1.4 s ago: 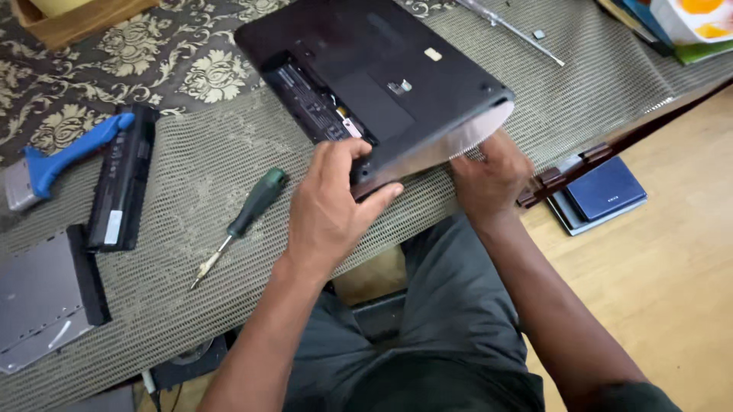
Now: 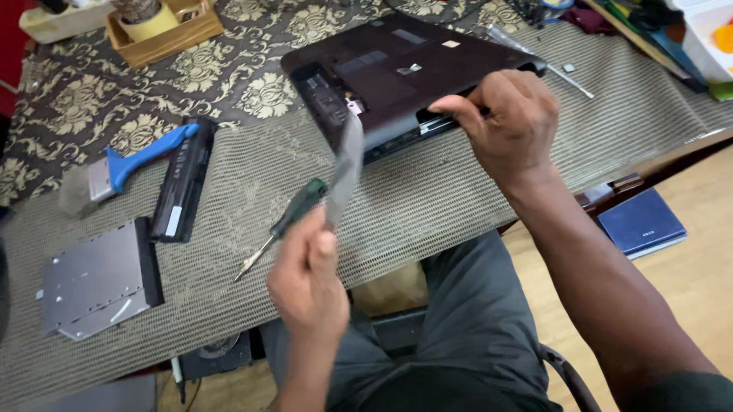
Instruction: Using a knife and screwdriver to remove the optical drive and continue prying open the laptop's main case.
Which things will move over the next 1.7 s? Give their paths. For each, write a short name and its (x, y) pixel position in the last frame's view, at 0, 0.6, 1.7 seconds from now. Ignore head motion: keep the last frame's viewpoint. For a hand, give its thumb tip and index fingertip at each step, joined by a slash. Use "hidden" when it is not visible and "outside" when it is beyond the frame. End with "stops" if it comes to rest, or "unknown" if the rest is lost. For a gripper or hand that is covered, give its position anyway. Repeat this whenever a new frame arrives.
black laptop: (401, 82) (400, 90) (398, 111)
silver table knife: (341, 189) (395, 234) (395, 239)
left hand: (328, 241)/(325, 213) (398, 279)/(402, 278) (404, 264)/(407, 234)
right hand: (431, 103)/(486, 117) (430, 113)/(484, 127) (436, 156)/(478, 168)

